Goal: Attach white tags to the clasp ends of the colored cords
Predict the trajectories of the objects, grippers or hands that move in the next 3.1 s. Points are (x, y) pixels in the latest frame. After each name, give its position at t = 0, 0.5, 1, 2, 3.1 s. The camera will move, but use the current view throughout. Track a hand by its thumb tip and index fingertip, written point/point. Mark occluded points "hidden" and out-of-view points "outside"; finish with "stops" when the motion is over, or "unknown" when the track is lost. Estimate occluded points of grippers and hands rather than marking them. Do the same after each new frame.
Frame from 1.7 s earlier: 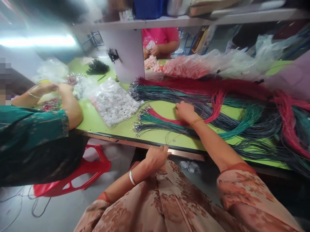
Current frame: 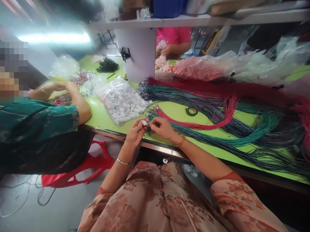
small white tag: (144, 123) (147, 126) (151, 131) (150, 127) (153, 126)
black cord with metal end: (150, 126) (151, 129) (153, 132) (159, 129) (156, 129)
green cord with metal end: hidden hidden hidden (155, 114) (156, 125)
left hand: (143, 121)/(144, 120) (146, 124)/(145, 124) (151, 128)/(149, 128) (150, 125)/(149, 125) (154, 124)/(152, 123)
right hand: (150, 126)/(153, 128) (151, 129)/(152, 132) (154, 130)/(155, 133) (156, 116)/(157, 118) (156, 128)/(158, 130)

